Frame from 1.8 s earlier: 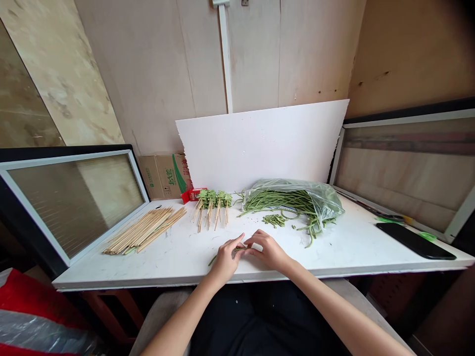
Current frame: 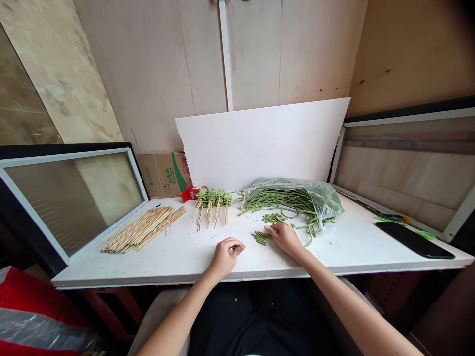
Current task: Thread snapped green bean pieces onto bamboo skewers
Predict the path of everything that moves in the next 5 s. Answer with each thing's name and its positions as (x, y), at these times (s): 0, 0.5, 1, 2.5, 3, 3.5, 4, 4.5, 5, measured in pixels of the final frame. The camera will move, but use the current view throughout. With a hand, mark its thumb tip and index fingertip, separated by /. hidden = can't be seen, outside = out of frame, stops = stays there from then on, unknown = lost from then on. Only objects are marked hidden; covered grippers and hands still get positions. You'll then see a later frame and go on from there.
left hand: (244, 245)/(246, 248) (239, 244)/(244, 234) (241, 244)/(245, 241) (238, 242)/(239, 235) (248, 250)/(243, 235) (243, 244)/(246, 242) (241, 254)/(247, 261) (246, 247)/(248, 251) (245, 246)/(246, 247)
right hand: (267, 226)/(270, 234) (249, 243)/(248, 237) (246, 245)/(243, 242) (269, 224)/(271, 233) (247, 244)/(243, 243) (247, 244)/(244, 243) (254, 250)/(246, 255) (259, 230)/(258, 231) (274, 219)/(273, 232)

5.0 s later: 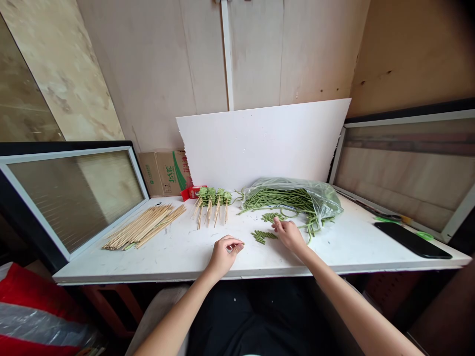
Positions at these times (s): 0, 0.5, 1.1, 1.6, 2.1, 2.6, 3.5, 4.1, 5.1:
long green bean: (234, 246) (240, 245) (240, 242) (244, 246) (240, 246) hidden hidden hidden hidden
left hand: (244, 245)/(245, 245) (248, 249)/(243, 239) (245, 243)/(245, 242) (246, 246)/(247, 249) (245, 243)/(246, 250) (238, 236)/(241, 242) (232, 237)/(232, 240) (141, 241)/(146, 238) (145, 243)/(146, 244)
right hand: (273, 218)/(272, 231) (246, 245)/(242, 244) (247, 243)/(244, 241) (251, 243)/(246, 246) (248, 240)/(248, 242) (274, 226)/(275, 229) (248, 242)/(247, 243) (252, 238)/(251, 238) (252, 239)/(251, 240)

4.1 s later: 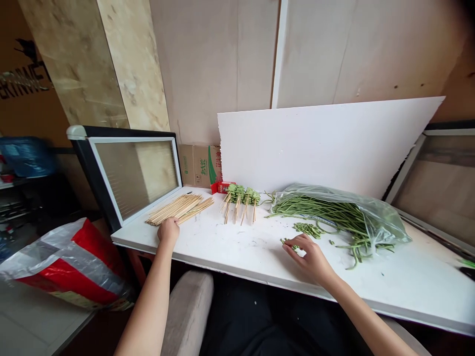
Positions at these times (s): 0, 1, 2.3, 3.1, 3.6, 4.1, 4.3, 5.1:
bamboo skewer: hidden hidden hidden hidden hidden (244, 222) (259, 226) (273, 237)
left hand: (175, 224)/(179, 222) (178, 226)/(178, 227) (178, 227)/(177, 228) (176, 230)/(177, 227) (176, 222)/(176, 219) (242, 227)/(243, 232) (250, 237)/(252, 241) (254, 244)/(257, 245)
right hand: (286, 246)/(283, 246) (285, 247)/(283, 248) (284, 249)/(280, 250) (284, 249)/(281, 250) (285, 248)/(282, 248) (307, 232)/(303, 234) (314, 231)/(311, 231) (323, 233)/(315, 230)

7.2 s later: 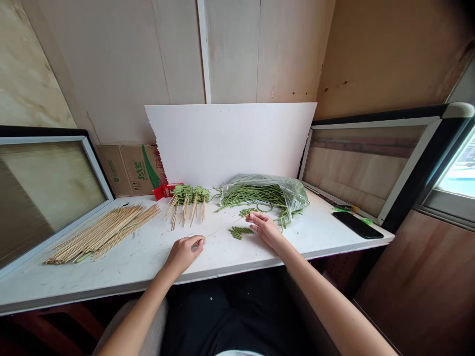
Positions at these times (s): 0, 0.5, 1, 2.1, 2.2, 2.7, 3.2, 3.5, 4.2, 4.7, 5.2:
short green bean piece: (247, 218) (248, 218) (248, 218) (246, 215) (246, 215) (245, 216) (245, 213) (243, 213) (242, 216) (241, 217) (236, 220)
left hand: (201, 242)/(206, 242) (201, 243)/(207, 241) (201, 243)/(207, 241) (192, 243)/(201, 245) (191, 244)/(200, 245) (188, 246)/(200, 244) (200, 240)/(201, 243) (193, 240)/(200, 241) (191, 238)/(198, 239) (190, 238)/(197, 237) (188, 243)/(197, 241)
right hand: (253, 216)/(250, 214) (253, 215)/(249, 216) (252, 216)/(249, 216) (248, 214)/(246, 215) (248, 215)/(246, 215) (247, 215)/(244, 216) (248, 211)/(246, 214) (245, 212)/(243, 215) (243, 215)/(241, 217) (242, 216)/(240, 218) (237, 221)/(235, 223)

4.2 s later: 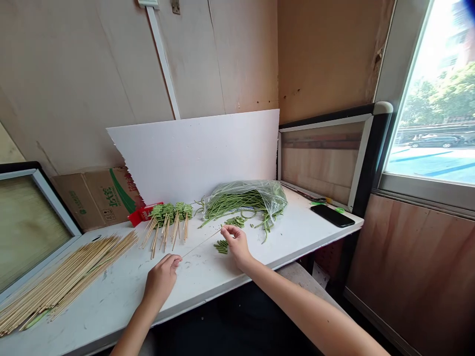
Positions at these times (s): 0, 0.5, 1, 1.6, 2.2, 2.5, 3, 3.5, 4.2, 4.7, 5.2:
bamboo skewer: (199, 245) (199, 246) (197, 247) (195, 251) (193, 255) (194, 252) (194, 247) stops
short green bean piece: (223, 228) (222, 230) (216, 234) (210, 239) (206, 246) (206, 242) (204, 239) (205, 240) stops
short green bean piece: hidden hidden hidden (238, 237) (238, 237) (238, 237) (239, 234) (228, 226) stops
right hand: (222, 227)/(222, 230) (222, 229)/(222, 230) (216, 235)/(216, 237) (211, 242)/(211, 242) (207, 246)/(207, 246) (207, 245)/(207, 243) (240, 236)/(242, 236) (229, 224)/(228, 228) stops

